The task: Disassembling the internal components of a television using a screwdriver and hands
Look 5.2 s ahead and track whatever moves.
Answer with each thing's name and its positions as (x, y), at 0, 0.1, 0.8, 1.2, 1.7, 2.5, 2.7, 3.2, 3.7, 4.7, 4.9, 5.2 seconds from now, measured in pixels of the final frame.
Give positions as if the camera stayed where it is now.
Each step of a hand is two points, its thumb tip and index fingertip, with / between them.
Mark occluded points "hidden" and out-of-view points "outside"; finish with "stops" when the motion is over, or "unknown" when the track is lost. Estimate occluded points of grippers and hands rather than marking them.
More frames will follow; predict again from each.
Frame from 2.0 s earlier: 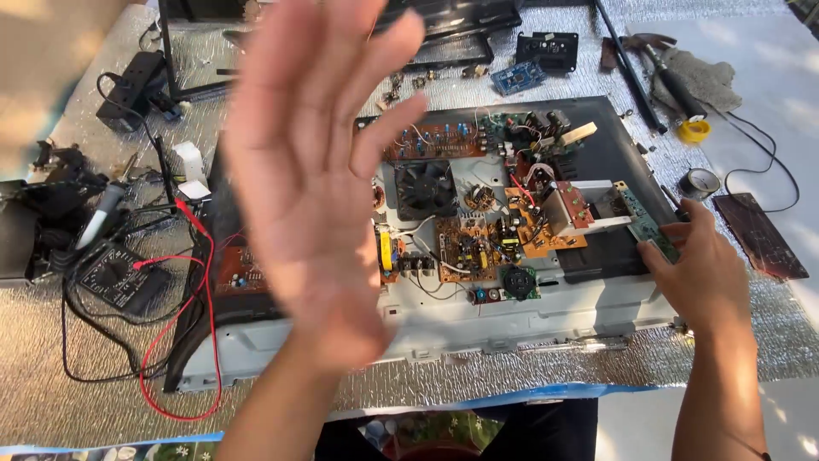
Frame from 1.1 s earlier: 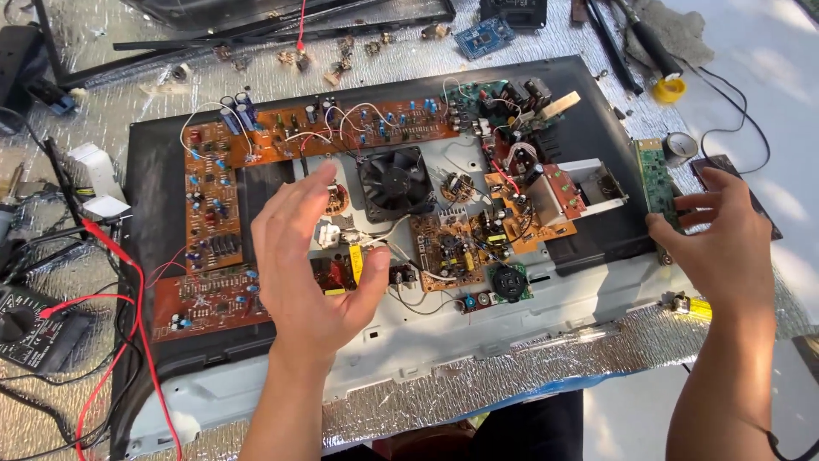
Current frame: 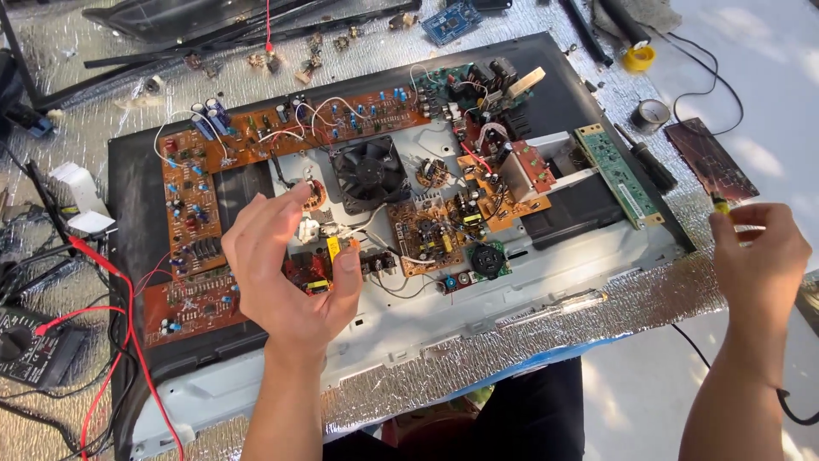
yellow lighter: (723, 213) (695, 220) hidden hidden hidden hidden hidden hidden hidden hidden hidden hidden
clear-handled screwdriver with brass cap: (550, 310) (550, 310) (534, 318) (554, 329) (494, 177) (399, 116) (399, 133) (394, 141) (391, 141) (394, 149) stops
left hand: (350, 239)/(298, 212) (352, 243)/(302, 216) (322, 240)/(273, 214) (283, 251)/(232, 226) (307, 146)/(310, 122) (324, 188)/(323, 154) (331, 195)/(333, 163) (339, 193)/(345, 172) (361, 188)/(373, 179) (364, 186)/(366, 189) stops
right hand: (718, 219)/(740, 220) (701, 219)/(718, 218) (568, 338)/(563, 318) (595, 338)/(600, 327) (569, 114)/(578, 126) (398, 128)/(394, 105) (389, 144)/(388, 133) (389, 151)/(391, 147) (386, 149)/(391, 149) (395, 157)/(397, 156) stops

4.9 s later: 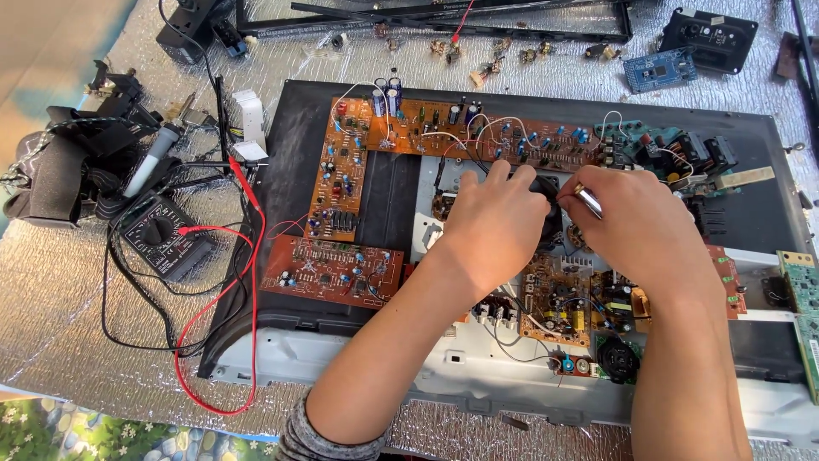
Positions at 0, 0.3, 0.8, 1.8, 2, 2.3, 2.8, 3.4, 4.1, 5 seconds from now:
clear-handled screwdriver with brass cap: (591, 204) (590, 202) (592, 204) (586, 212) (587, 224) (623, 135) (568, 100) (545, 107) stops
left hand: (520, 220)/(520, 223) (524, 217)/(522, 221) (518, 215)/(515, 225) (511, 210)/(523, 205) (527, 202)/(534, 200) (516, 190)/(519, 196) (516, 192)/(519, 202) (507, 193)/(511, 202) (515, 194)/(519, 201) (514, 204)/(519, 213)
right hand: (575, 205)/(575, 202) (575, 204)/(574, 202) (577, 209)/(578, 206) (565, 220)/(560, 200) (566, 232)/(558, 209) (622, 113)/(609, 120) (565, 62)/(565, 72) (526, 83)/(540, 60) (535, 86)/(547, 71) (541, 99)/(544, 74)

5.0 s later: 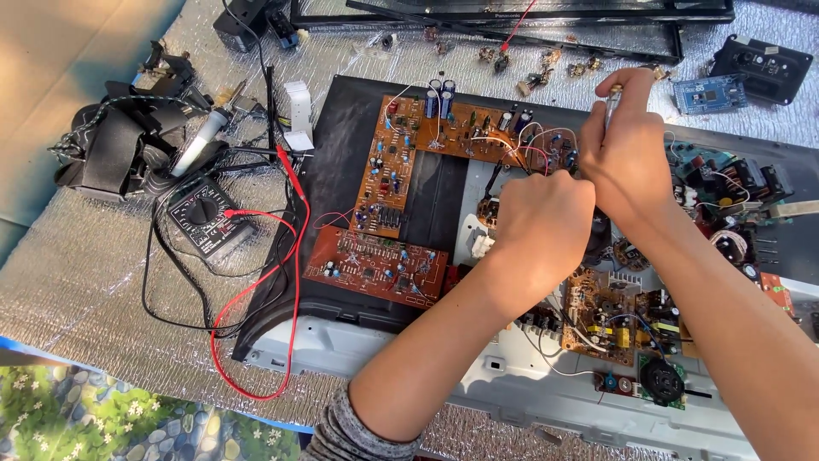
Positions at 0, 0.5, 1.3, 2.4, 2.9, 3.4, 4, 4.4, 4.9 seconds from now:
clear-handled screwdriver with brass cap: (609, 120) (609, 118) (599, 119) (596, 121) (606, 125) (587, 128) (599, 124) (607, 123) (612, 122)
right hand: (598, 113)/(605, 88) (598, 109)/(607, 84) (589, 117)/(600, 92) (588, 114)/(597, 95) (590, 120)/(605, 93) (575, 122)/(582, 100) (593, 111)/(601, 90) (597, 111)/(608, 88) (601, 108)/(608, 88)

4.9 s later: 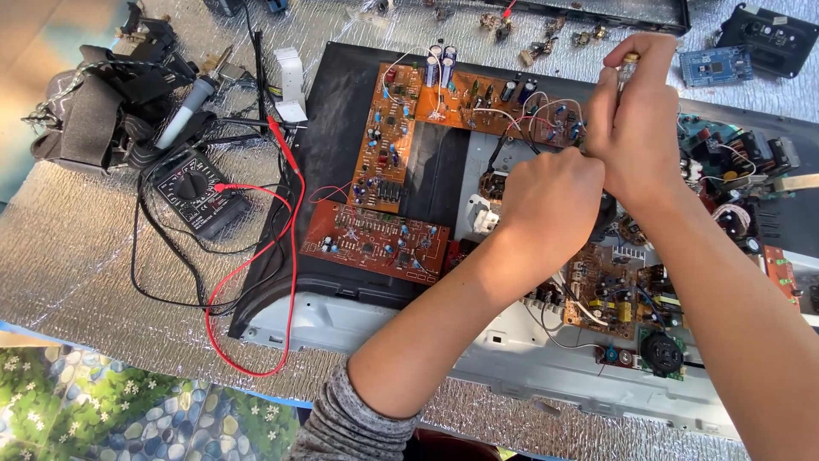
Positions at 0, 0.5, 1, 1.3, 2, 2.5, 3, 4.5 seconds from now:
clear-handled screwdriver with brass cap: (619, 92) (607, 97) (604, 98) (601, 91) (588, 96) (597, 100) (558, 110) (617, 98)
right hand: (608, 77)/(616, 55) (595, 82)/(605, 60) (590, 84)/(601, 59) (586, 83)/(596, 58) (579, 96)/(583, 73) (590, 86)/(600, 63) (570, 105)/(571, 78) (604, 80)/(616, 56)

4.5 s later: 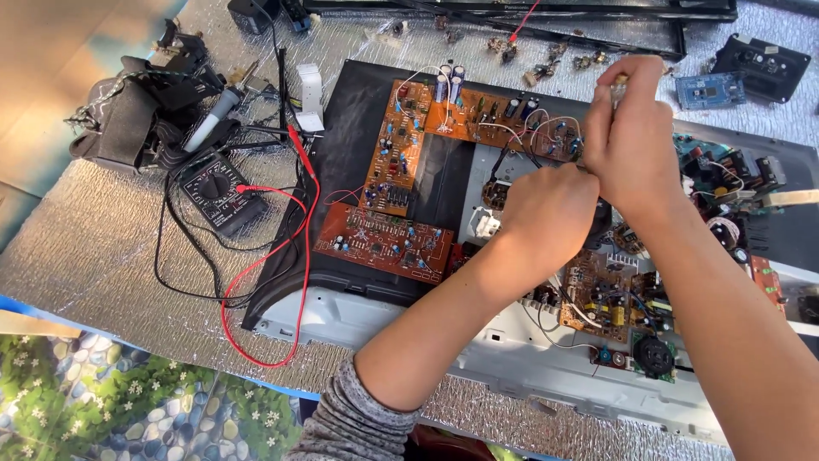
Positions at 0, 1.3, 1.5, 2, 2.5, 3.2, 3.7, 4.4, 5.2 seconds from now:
clear-handled screwdriver with brass cap: (612, 111) (607, 116) (603, 114) (635, 116) (777, 200) outside (806, 189) (614, 211) (632, 201)
left hand: (573, 199)/(570, 205) (573, 197)/(569, 203) (571, 198)/(568, 204) (575, 198)/(570, 204) (572, 194)/(572, 195) (750, 363)/(685, 354) outside (559, 210)/(557, 217) (557, 208)/(558, 215)
right hand: (599, 95)/(610, 74) (598, 99)/(607, 79) (595, 93)/(606, 74) (640, 66)/(654, 50) outside outside outside (618, 221)/(607, 195) (619, 207)/(621, 181)

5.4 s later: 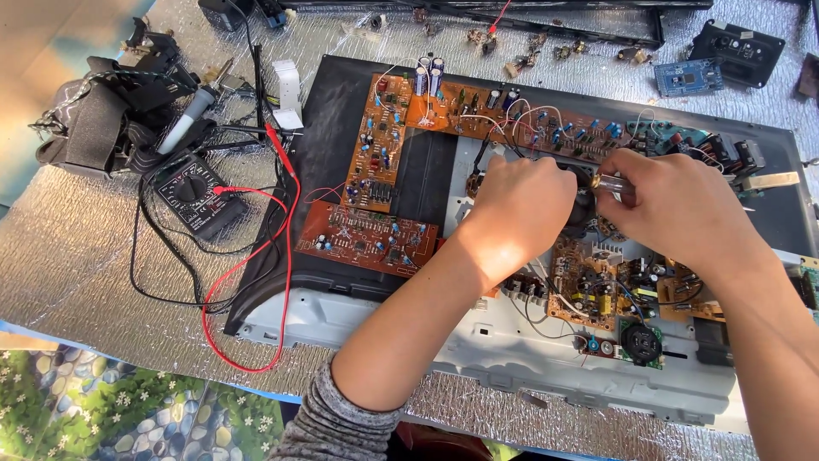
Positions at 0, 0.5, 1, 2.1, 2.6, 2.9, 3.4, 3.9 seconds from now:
clear-handled screwdriver with brass cap: (618, 186) (615, 193) (617, 184) (737, 208) (750, 189) (703, 199) (613, 188) (613, 191)
left hand: (546, 198)/(545, 206) (549, 200)/(549, 206) (548, 200)/(549, 208) (679, 216)/(713, 164) (775, 375)/(747, 372) outside (564, 218)/(564, 213) (558, 207)/(560, 208)
right hand: (611, 194)/(612, 173) (596, 200)/(600, 182) (602, 192)/(604, 175) (693, 195)/(685, 197) (709, 182)/(688, 179) (660, 194)/(664, 187) (603, 196)/(599, 175) (607, 199)/(611, 180)

